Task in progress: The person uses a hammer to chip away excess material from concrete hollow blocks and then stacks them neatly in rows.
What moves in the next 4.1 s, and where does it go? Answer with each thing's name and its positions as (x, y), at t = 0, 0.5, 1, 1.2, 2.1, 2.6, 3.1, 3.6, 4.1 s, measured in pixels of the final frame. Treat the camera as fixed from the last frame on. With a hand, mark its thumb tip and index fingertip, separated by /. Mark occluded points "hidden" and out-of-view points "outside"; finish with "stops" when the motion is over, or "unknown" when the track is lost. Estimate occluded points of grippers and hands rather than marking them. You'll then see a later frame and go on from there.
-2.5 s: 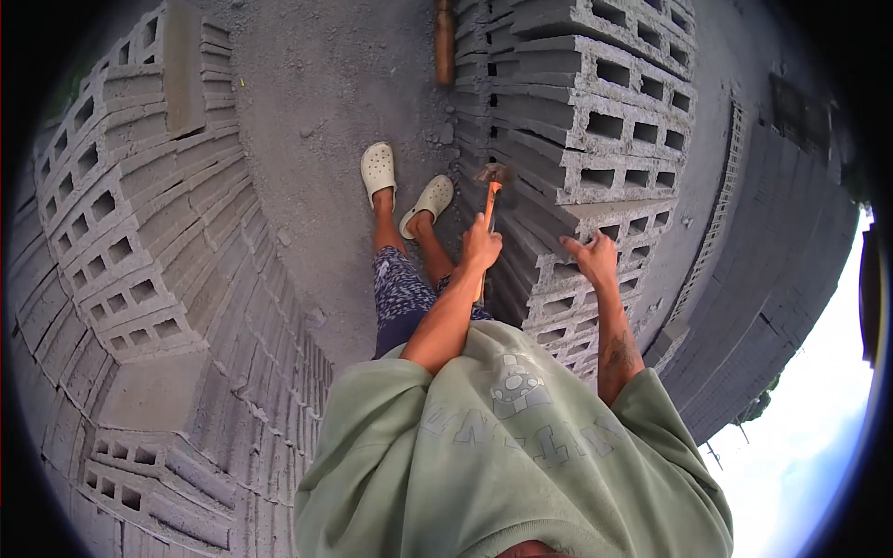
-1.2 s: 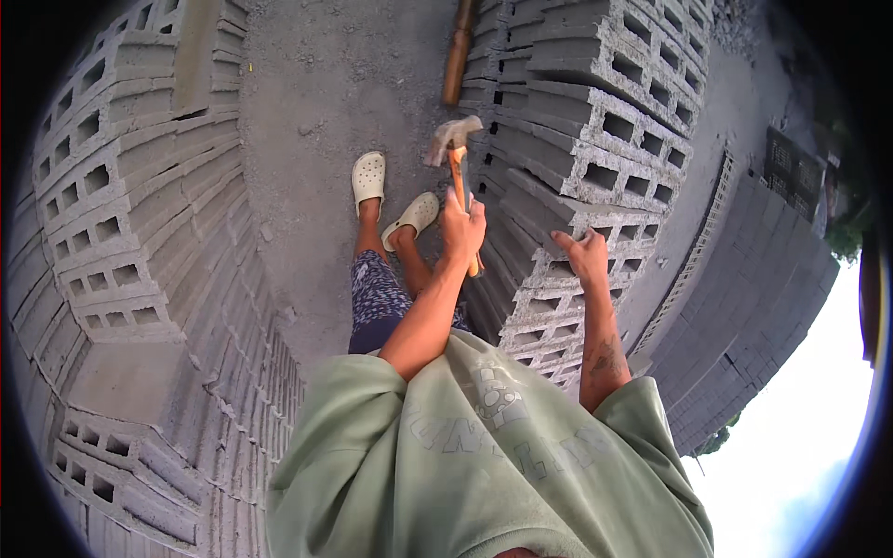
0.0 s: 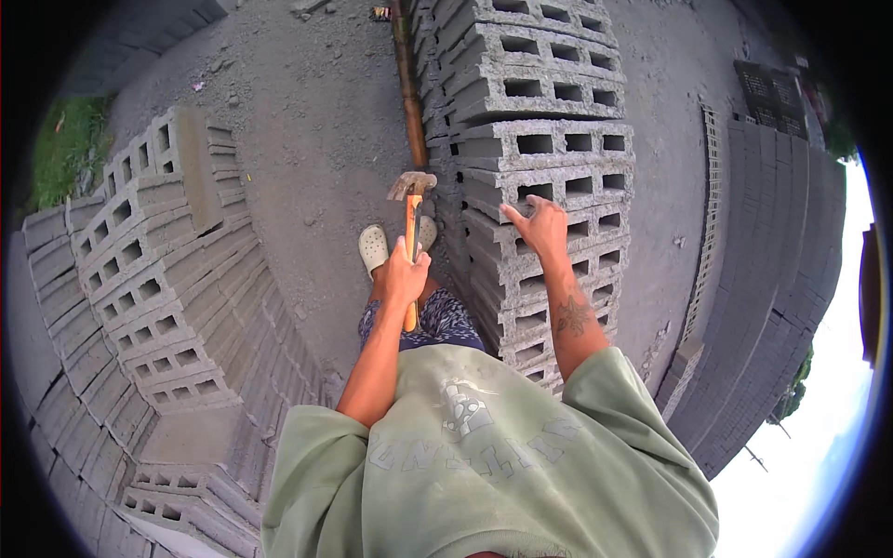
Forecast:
orange-handled claw hammer: (413, 230) (399, 213) (435, 210) (388, 195) (423, 177) (412, 177) (402, 151) (417, 128) (364, 125)
gray concrete hollow block: hidden hidden (557, 89) (557, 89) (557, 89) (557, 89) (569, 109) (567, 121) (563, 168)
gray concrete hollow block: (569, 142) (569, 142) (569, 142) (569, 142) (552, 129) (544, 114) (542, 101) stops
left hand: (423, 253)/(414, 247) (410, 226)/(403, 225) (440, 224)/(434, 220) (405, 209)/(398, 207) (431, 186)/(426, 184) (424, 187)/(417, 189) (413, 161)/(406, 163) (425, 137)/(419, 138) (375, 137)/(372, 137)
right hand: (505, 209)/(533, 203) (497, 207)/(516, 208) (513, 219)/(536, 223) (516, 187)/(537, 188) (514, 170)/(544, 179) (514, 160)/(541, 170) (484, 111)/(516, 117) (503, 121)/(531, 132) (467, 108)/(496, 116)

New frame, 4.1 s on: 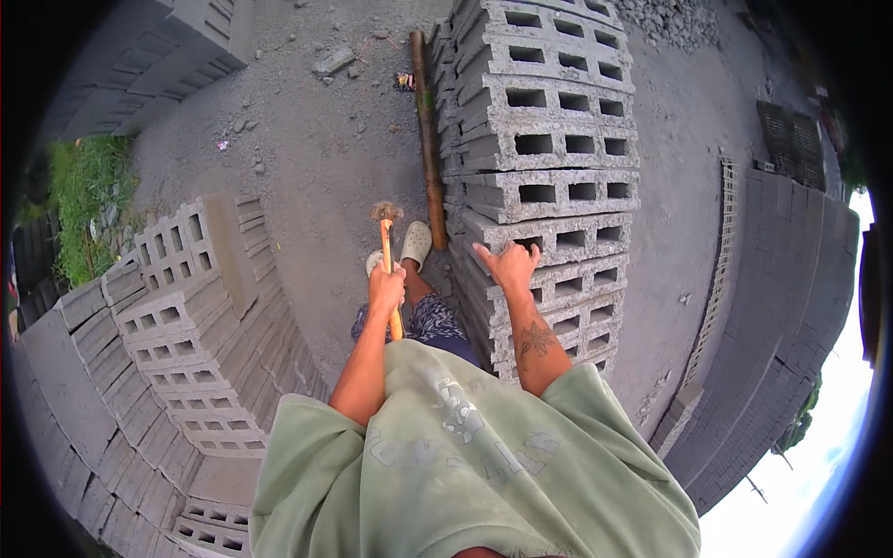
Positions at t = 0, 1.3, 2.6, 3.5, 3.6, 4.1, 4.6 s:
orange-handled claw hammer: (388, 255) (417, 213) (438, 192) (407, 163) (406, 139) (429, 131) (390, 128)
gray concrete hollow block: (561, 240) (546, 171) (556, 200) stops
gray concrete hollow block: (569, 191) (569, 191) (563, 158) (553, 142) stops
gray concrete hollow block: (569, 144) (569, 144) (569, 144) (572, 115) (575, 118) (562, 111) (530, 96)
left hand: (398, 268)/(395, 268) (441, 233)/(432, 231) (443, 200)/(439, 199) (419, 178)/(413, 180) (416, 157)/(411, 158) (429, 140)/(422, 141) (406, 138)/(402, 139)
right hand: (481, 246)/(507, 250) (510, 228)/(536, 237) (514, 176)/(541, 184) (486, 115)/(520, 118) (485, 118)/(518, 125) (502, 126)/(531, 135) (493, 63)/(519, 71)

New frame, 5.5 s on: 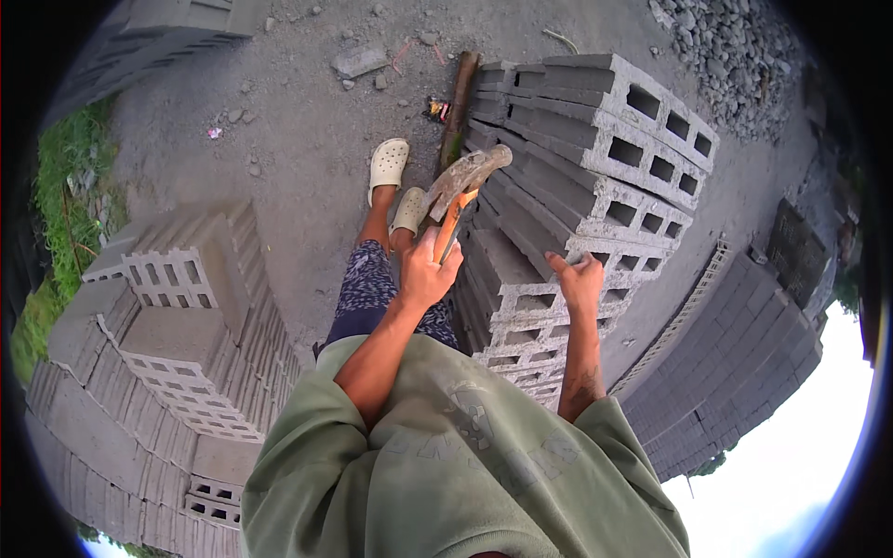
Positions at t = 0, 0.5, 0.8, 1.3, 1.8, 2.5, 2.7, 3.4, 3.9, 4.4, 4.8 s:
orange-handled claw hammer: (452, 212) (452, 165) (422, 154) (443, 155) (457, 164) (458, 139) (452, 98) (466, 112) outside (452, 84) (361, 135)
gray concrete hollow block: (642, 219) (642, 219) (642, 219) (623, 220) (628, 224) (625, 216) stops
gray concrete hollow block: (653, 165) (653, 165) (653, 165) (653, 165) (653, 165) (644, 174) (643, 182) (646, 167) stops
left hand: (457, 242)/(447, 237) (457, 203)/(446, 192) (436, 199)/(427, 191) (447, 194)/(439, 188) (461, 190)/(452, 181) (464, 164)/(454, 162) (458, 140)/(449, 136) (480, 134)/(467, 132) outside (458, 104)/(447, 105) (365, 156)/(354, 158)
right hand: (551, 253)/(571, 273) (576, 280)/(596, 297) (530, 252)/(549, 265) (566, 215)/(587, 233) (577, 222)/(595, 230) (574, 157)/(593, 171) (591, 174)/(612, 199) (628, 135)/(642, 147) (613, 120)/(634, 143) (605, 121)/(628, 143) (647, 206)/(648, 212)

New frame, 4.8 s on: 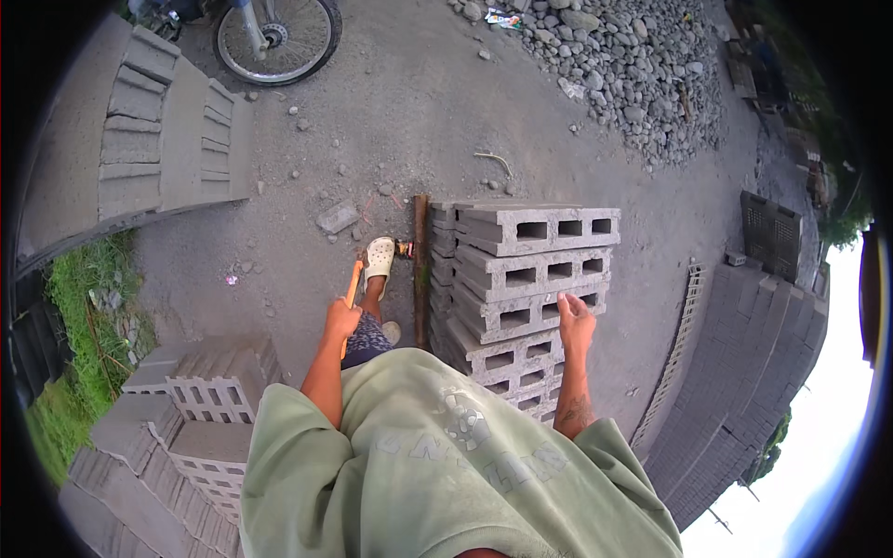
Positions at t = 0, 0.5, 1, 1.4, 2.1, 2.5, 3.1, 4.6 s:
orange-handled claw hammer: (352, 290) (323, 298) hidden hidden (425, 535) outside outside outside
left hand: (357, 306)/(350, 307) (317, 310)/(314, 304) (429, 335)/(430, 325) (422, 406)/(425, 399) (425, 527)/(429, 525) outside outside outside/(402, 555)
right hand: (558, 296)/(566, 297) (505, 423)/(492, 418) (389, 481)/(378, 468) (355, 487)/(351, 480) (338, 525)/(335, 518) (348, 539)/(346, 534) outside outside

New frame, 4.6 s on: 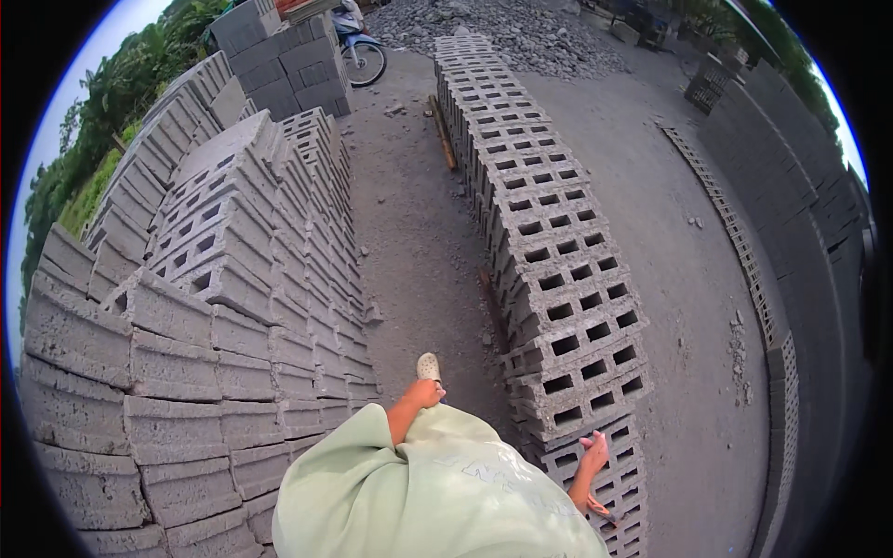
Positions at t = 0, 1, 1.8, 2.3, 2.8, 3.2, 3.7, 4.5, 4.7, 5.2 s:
gray concrete hollow block: hidden hidden (485, 75) (485, 75) (481, 83) (473, 79) (382, 82) (296, 118) stops
left hand: (440, 390)/(437, 388) (354, 209)/(355, 213) (405, 65)/(406, 67) (459, 61)/(462, 63) (505, 86)/(514, 87) (504, 75)/(511, 73) (421, 84)/(432, 81) (328, 119)/(340, 119) (325, 118)/(337, 120) (412, 74)/(415, 76)
right hand: (600, 435)/(592, 432) (457, 142)/(460, 151) (444, 154)/(442, 161) (446, 88)/(439, 96) (455, 88)/(442, 99) (447, 93)/(441, 99) (358, 94)/(352, 98) (288, 127)/(290, 130) (287, 134)/(291, 134) (311, 117)/(313, 121)

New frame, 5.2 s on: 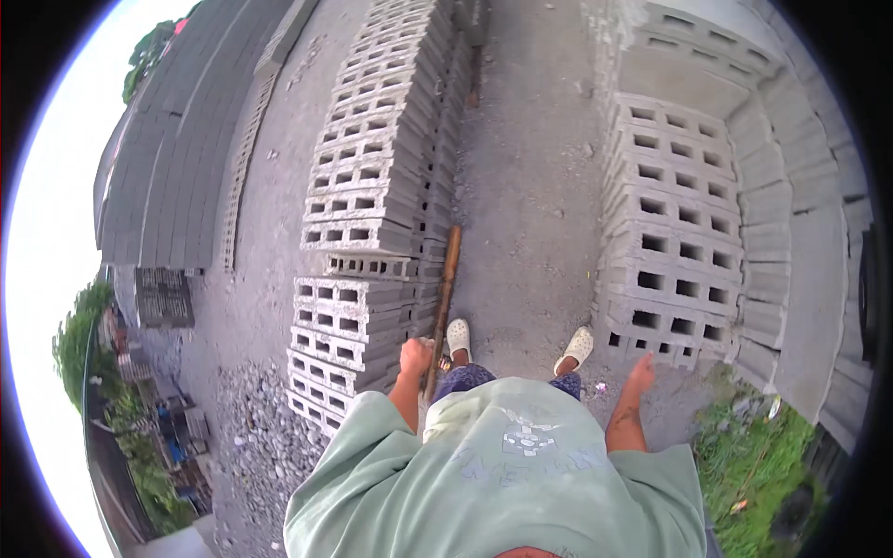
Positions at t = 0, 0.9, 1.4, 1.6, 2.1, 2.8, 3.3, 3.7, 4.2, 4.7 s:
gray concrete hollow block: (326, 293) (329, 299) (406, 310) (500, 336) (663, 374) (663, 365) (664, 361) (658, 361) (671, 357) hidden
left hand: (431, 338)/(428, 339) (305, 300)/(296, 298) (354, 309)/(340, 302) (434, 327)/(418, 322) (608, 363)/(591, 359) (607, 359)/(589, 357) (607, 355)/(589, 352) (606, 356)/(589, 351) (616, 368)/(606, 357) (523, 297)/(544, 267)
right hand: (647, 345)/(641, 358) (365, 305)/(382, 309) (470, 326)/(484, 329) (556, 358)/(571, 362) (703, 391)/(718, 387) (698, 376)/(710, 373) (698, 367)/(701, 375) (686, 368)/(687, 372) (689, 363)/(696, 366) (552, 289)/(543, 285)

